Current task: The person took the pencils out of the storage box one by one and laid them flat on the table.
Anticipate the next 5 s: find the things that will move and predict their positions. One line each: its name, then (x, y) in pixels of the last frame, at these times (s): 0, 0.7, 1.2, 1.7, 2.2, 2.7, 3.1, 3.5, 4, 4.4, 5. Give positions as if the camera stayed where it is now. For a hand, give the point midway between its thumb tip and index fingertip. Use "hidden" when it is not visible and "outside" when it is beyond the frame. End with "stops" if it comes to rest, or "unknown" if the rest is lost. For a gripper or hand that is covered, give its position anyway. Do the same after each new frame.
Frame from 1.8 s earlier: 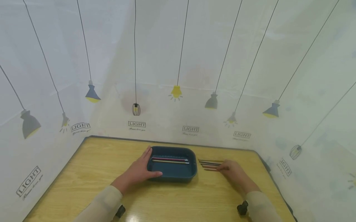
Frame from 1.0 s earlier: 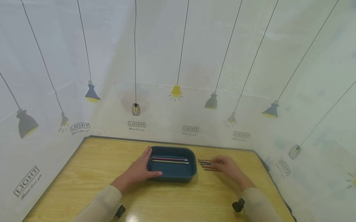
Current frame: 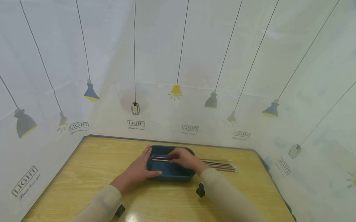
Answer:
yellow pencil: (169, 161) (170, 162) (170, 163) (170, 164) (169, 164) (172, 160) (174, 159) (182, 160) (196, 161) (208, 163) (219, 166)
right hand: (170, 157) (167, 160) (167, 161) (167, 161) (167, 160) (169, 158) (171, 156) (178, 157) (191, 159) (203, 160) (211, 165)

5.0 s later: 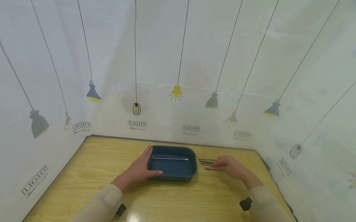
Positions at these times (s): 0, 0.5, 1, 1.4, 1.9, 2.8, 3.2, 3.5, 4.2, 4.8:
yellow pencil: (219, 166) (222, 171) stops
right hand: (212, 165) (217, 168) (218, 169) (217, 168) (217, 168) (194, 153) (177, 154) (172, 155) (170, 156) (170, 159)

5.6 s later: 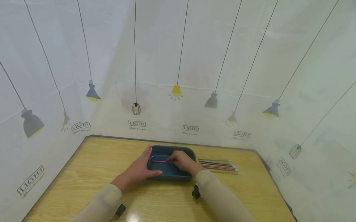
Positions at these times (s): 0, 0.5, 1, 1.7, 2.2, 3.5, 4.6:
pink pencil: (170, 162) (170, 162) (175, 157) (193, 159) (206, 161) (221, 171) (223, 174)
right hand: (170, 159) (168, 159) (172, 155) (192, 158) (205, 159) (219, 168) (220, 170)

